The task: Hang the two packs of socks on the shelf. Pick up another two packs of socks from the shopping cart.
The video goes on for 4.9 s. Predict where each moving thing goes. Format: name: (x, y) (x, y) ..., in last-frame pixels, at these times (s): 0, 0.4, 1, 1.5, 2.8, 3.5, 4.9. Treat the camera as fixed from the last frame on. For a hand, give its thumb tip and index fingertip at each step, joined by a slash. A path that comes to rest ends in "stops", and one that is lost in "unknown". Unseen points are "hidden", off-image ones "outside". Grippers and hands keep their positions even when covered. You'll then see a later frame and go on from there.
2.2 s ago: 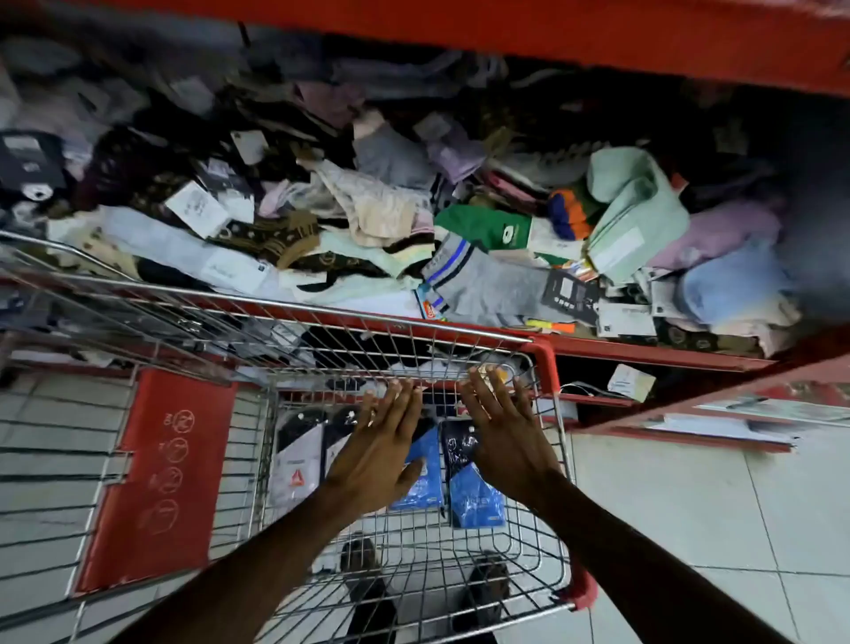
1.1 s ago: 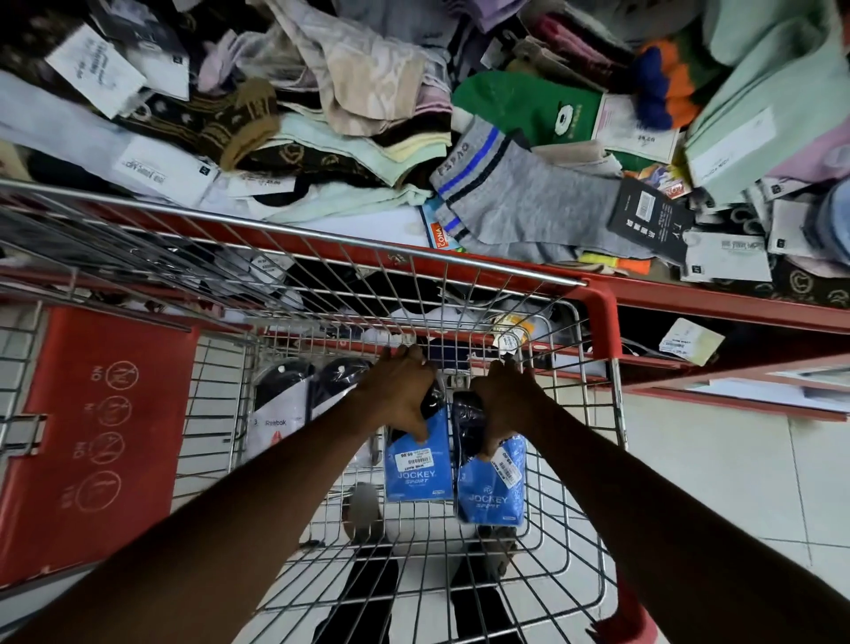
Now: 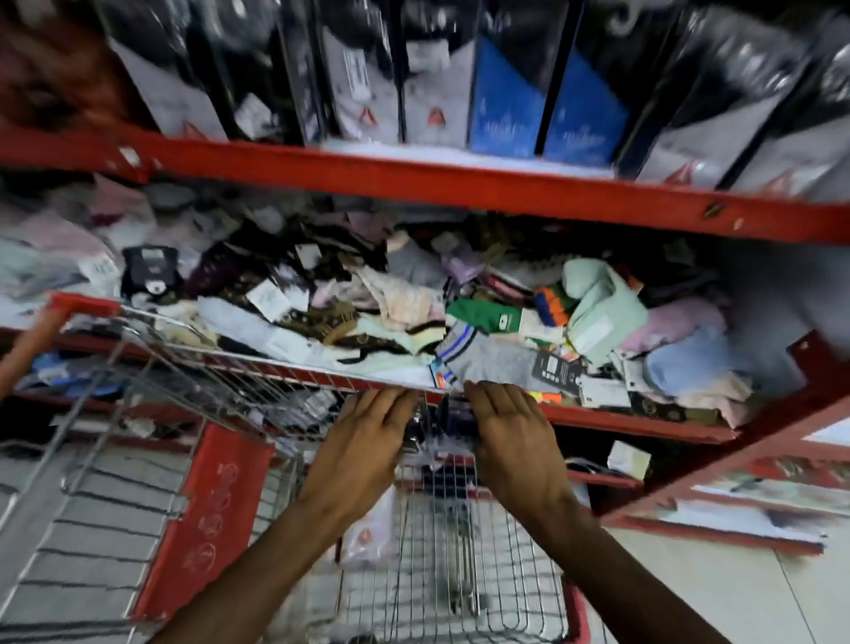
blue Jockey sock pack: (414, 430) (407, 267) (481, 49) (518, 93) (532, 125) (536, 119) (536, 119)
blue Jockey sock pack: (460, 430) (482, 270) (579, 69) (599, 103) (587, 126) (606, 126) (606, 126)
left hand: (382, 474)/(407, 401) (361, 328)/(394, 232) (442, 47)/outside (522, 55)/outside (554, 69)/outside (549, 80)/outside (313, 520)/(315, 469)
right hand: (495, 455)/(474, 390) (533, 306)/(505, 223) (629, 65)/outside (635, 62)/(628, 8) (653, 67)/outside (655, 65)/outside (359, 507)/(364, 456)

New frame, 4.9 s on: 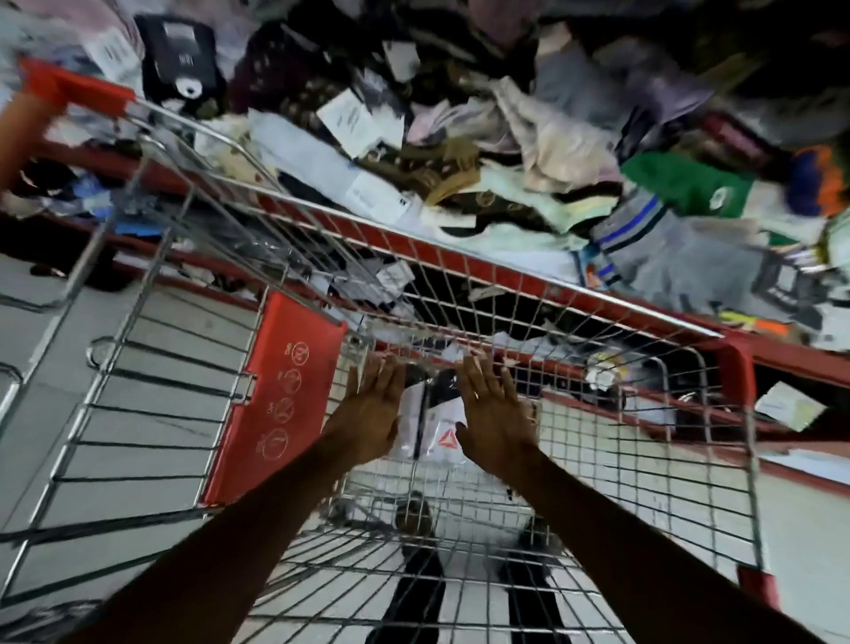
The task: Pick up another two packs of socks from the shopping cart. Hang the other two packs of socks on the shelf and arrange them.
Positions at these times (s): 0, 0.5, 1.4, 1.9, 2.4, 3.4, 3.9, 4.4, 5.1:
grey and black Reebok sock pack: (405, 417) (391, 420) (386, 449) (386, 359) outside hidden hidden hidden hidden
grey and black Reebok sock pack: (446, 421) (450, 423) (447, 454) (457, 362) outside outside outside outside outside
left hand: (394, 420)/(398, 364) (391, 412)/(419, 353) (386, 436)/(410, 397) (349, 395)/(381, 315) (370, 12)/outside unknown
right hand: (452, 418)/(463, 360) (433, 414)/(438, 367) (435, 453)/(450, 394) (474, 409)/(481, 313) outside unknown

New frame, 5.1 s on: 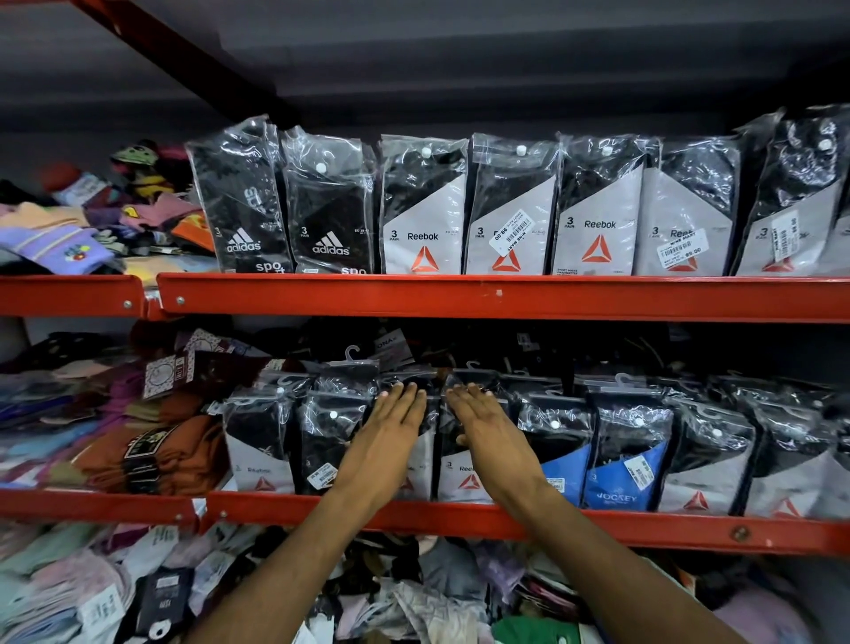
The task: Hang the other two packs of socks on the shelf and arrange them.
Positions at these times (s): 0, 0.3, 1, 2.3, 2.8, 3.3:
left hand: (388, 440)/(423, 377) (416, 440)/(415, 381) (575, 427)/(567, 379) (574, 461)/(557, 403) (495, 472)/(486, 407) (422, 463)/(411, 402)
right hand: (475, 433)/(449, 379) (466, 435)/(455, 380) (634, 429)/(628, 373) (624, 453)/(628, 399) (561, 466)/(563, 406) (478, 461)/(476, 408)

